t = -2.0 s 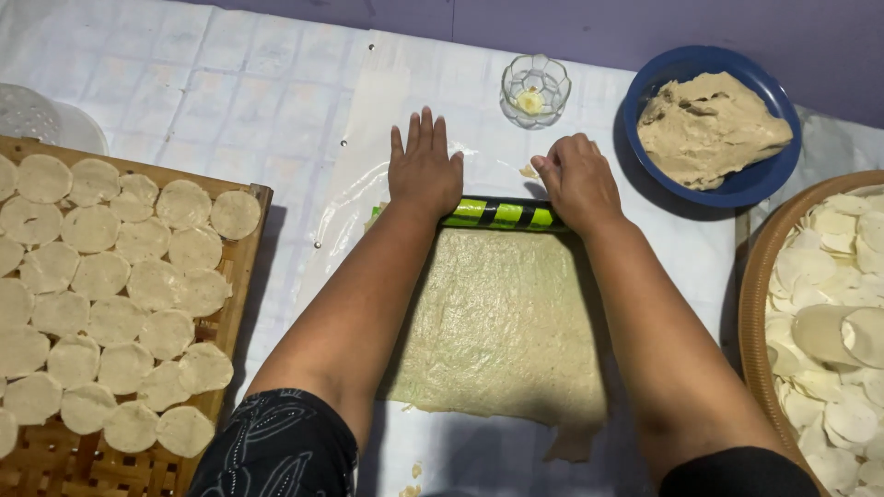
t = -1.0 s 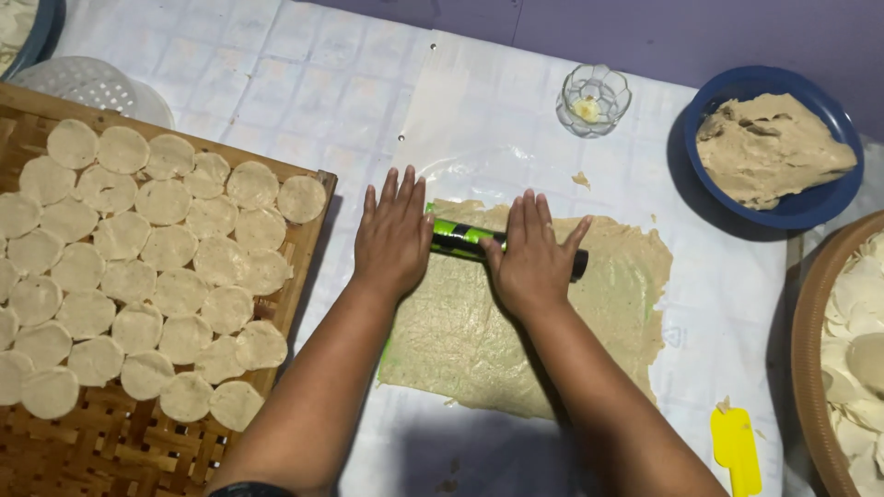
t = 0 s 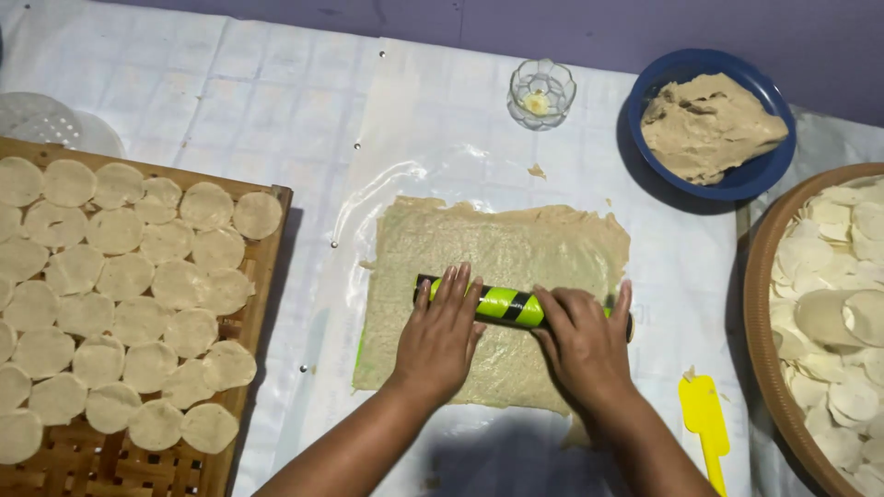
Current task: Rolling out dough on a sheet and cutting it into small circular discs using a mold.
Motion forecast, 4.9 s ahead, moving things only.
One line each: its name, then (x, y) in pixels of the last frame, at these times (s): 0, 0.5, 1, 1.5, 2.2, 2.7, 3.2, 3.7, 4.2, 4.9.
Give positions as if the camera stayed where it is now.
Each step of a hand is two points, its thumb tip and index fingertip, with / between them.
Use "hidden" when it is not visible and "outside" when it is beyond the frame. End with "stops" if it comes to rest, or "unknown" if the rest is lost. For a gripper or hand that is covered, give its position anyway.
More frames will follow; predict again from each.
green and black striped rolling pin: (522, 308) (537, 233) (547, 254) (560, 328) (540, 369) (529, 428) (567, 334) (545, 378) (557, 341) (524, 343)
yellow plastic spatula: (706, 431) (706, 431) (706, 431) (706, 431) (706, 431) (706, 431) (706, 431) (706, 431) (706, 431) (703, 402)
left hand: (482, 323)/(478, 281) (509, 156)/(489, 117) (503, 269)/(503, 228) (549, 243)/(524, 208) (530, 345)/(522, 297) (497, 444)/(520, 411) (557, 323)/(545, 291) (528, 399)/(522, 345) (545, 342)/(532, 293) (488, 414)/(460, 377)
right hand: (533, 330)/(537, 291) (579, 151)/(606, 119) (603, 282)/(592, 242) (615, 260)/(637, 224) (604, 347)/(615, 308) (608, 455)/(607, 408) (615, 315)/(625, 286) (598, 404)/(636, 363) (602, 346)/(629, 304) (694, 415)/(697, 397)

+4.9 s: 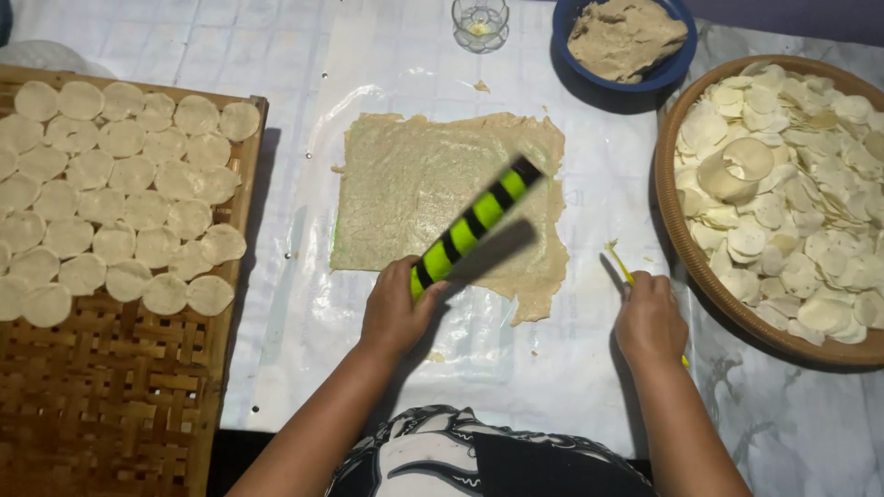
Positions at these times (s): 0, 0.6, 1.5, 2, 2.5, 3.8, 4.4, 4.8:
green and black striped rolling pin: (470, 229) (334, 268) (337, 266) (336, 266) (334, 257) (318, 170) (310, 150) (307, 150)
yellow plastic spatula: (631, 279) (416, 269) (533, 282) (601, 289) (563, 312) (635, 92) (506, 107) (391, 110)
left hand: (442, 291)/(418, 265) (356, 304)/(369, 313) (356, 306)/(369, 312) (355, 307)/(369, 312) (354, 300)/(367, 307) (339, 224)/(310, 213) (326, 206)/(292, 183) (324, 210)/(292, 182)
right hand: (625, 292)/(629, 279) (427, 266)/(429, 268) (532, 279)/(534, 285) (599, 291)/(599, 292) (567, 311)/(577, 317) (639, 122)/(640, 109) (527, 131)/(525, 123) (411, 132)/(412, 125)

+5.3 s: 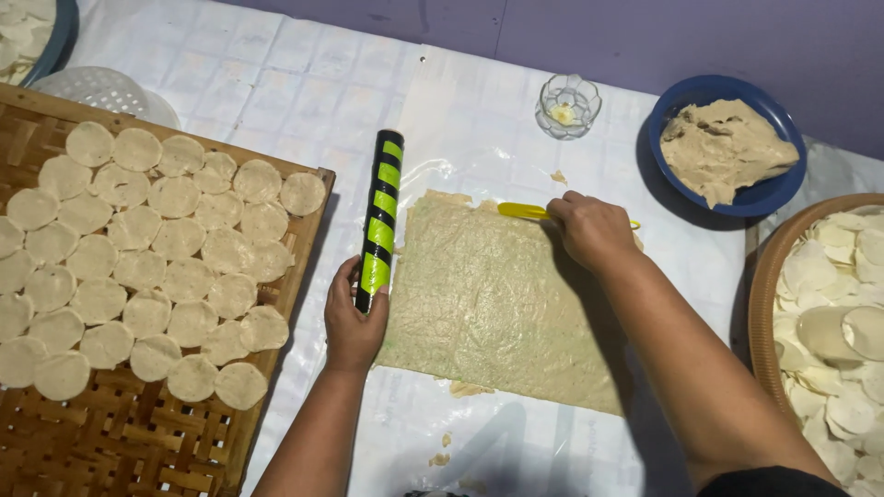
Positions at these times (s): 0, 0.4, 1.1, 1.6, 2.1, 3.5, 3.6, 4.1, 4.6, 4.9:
yellow plastic spatula: (547, 213) (593, 222) (656, 238) (679, 244) (680, 266) (635, 327) (634, 333) (639, 374) (627, 384) (624, 393)
right hand: (553, 220)/(552, 220) (605, 229)/(600, 229) (677, 246)/(668, 239) (699, 256)/(689, 248) (669, 272)/(677, 276) (634, 338)/(636, 352) (630, 344)/(632, 359) (640, 386)/(640, 402) (622, 400)/(623, 411) (614, 410)/(619, 421)

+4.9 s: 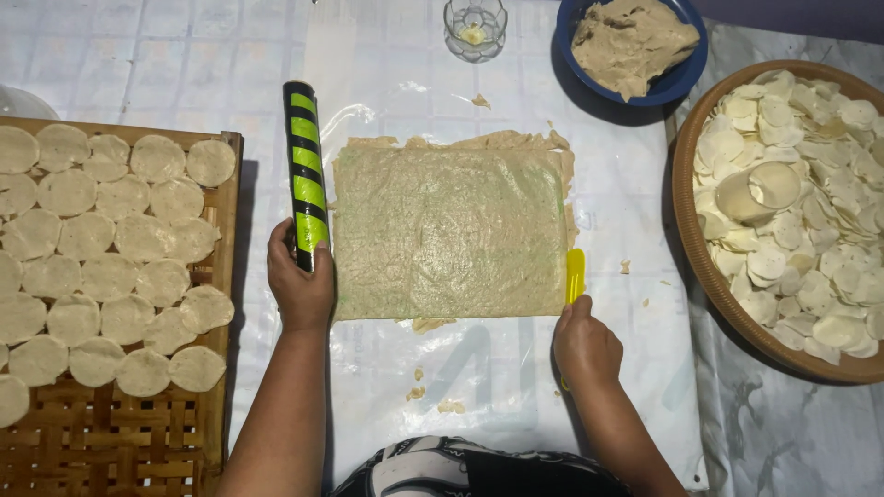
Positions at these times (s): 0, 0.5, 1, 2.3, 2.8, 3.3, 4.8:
yellow plastic spatula: (575, 293) (587, 301) (579, 258) (583, 144) (521, 127) (506, 121) (455, 122)
right hand: (568, 309)/(574, 319) (586, 315)/(589, 327) (580, 272)/(580, 286) (591, 155)/(570, 144) (516, 143)/(503, 128) (512, 136)/(493, 129) (454, 166)/(464, 138)

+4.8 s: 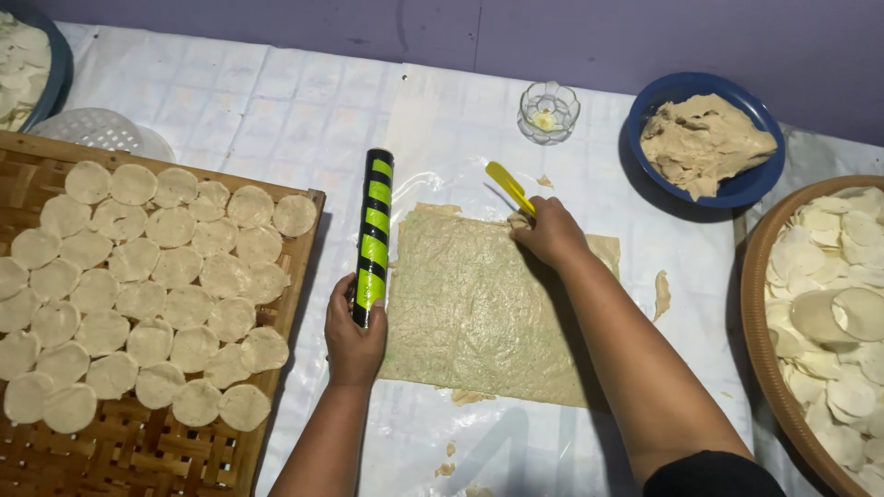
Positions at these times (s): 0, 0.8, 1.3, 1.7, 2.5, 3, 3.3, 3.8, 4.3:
yellow plastic spatula: (519, 196) (545, 175) (455, 209) (489, 184) (668, 256) stops
translucent plastic cup mold: (836, 316) (836, 316) (836, 316) (836, 316) (836, 316) (820, 326) (614, 391) (600, 379) (595, 376)
left hand: (380, 304)/(353, 275) (380, 304)/(352, 275) (381, 305)/(353, 276) (382, 305)/(353, 278) (378, 305)/(356, 275) (380, 307)/(359, 275) (389, 313)/(351, 274) (391, 325)/(353, 291) (381, 332)/(380, 297)
right hand: (513, 236)/(526, 209) (547, 200)/(552, 190) (461, 213)/(471, 218) (496, 198)/(504, 199) (713, 246)/(730, 239) (797, 338)/(866, 297) (615, 420)/(630, 360) (597, 403)/(608, 349) (583, 366)/(599, 356)

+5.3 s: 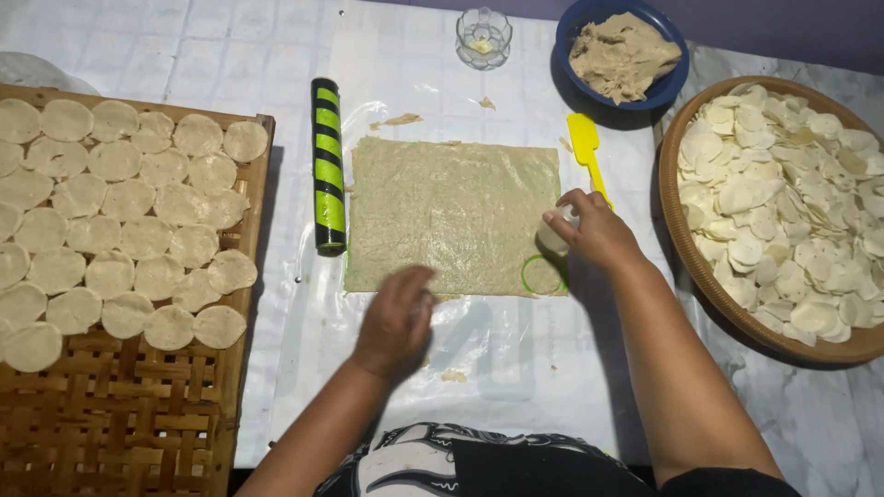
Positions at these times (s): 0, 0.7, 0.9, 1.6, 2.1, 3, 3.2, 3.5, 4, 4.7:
translucent plastic cup mold: (557, 231) (544, 239) (542, 234) (540, 196) (542, 198) (535, 163) (533, 149) (499, 156) (500, 155) (503, 187)
left hand: (427, 301)/(435, 273) (462, 306)/(463, 275) (464, 306)/(465, 276) (463, 304)/(465, 273) (462, 301)/(464, 268) stops
right hand: (550, 215)/(563, 208) (532, 228)/(545, 222) (533, 223)/(546, 217) (529, 180)/(545, 179) (532, 180)/(546, 181) (526, 146)/(540, 144) (520, 128)/(534, 125) (488, 134)/(500, 133) (488, 139)/(502, 135) (490, 173)/(504, 171)

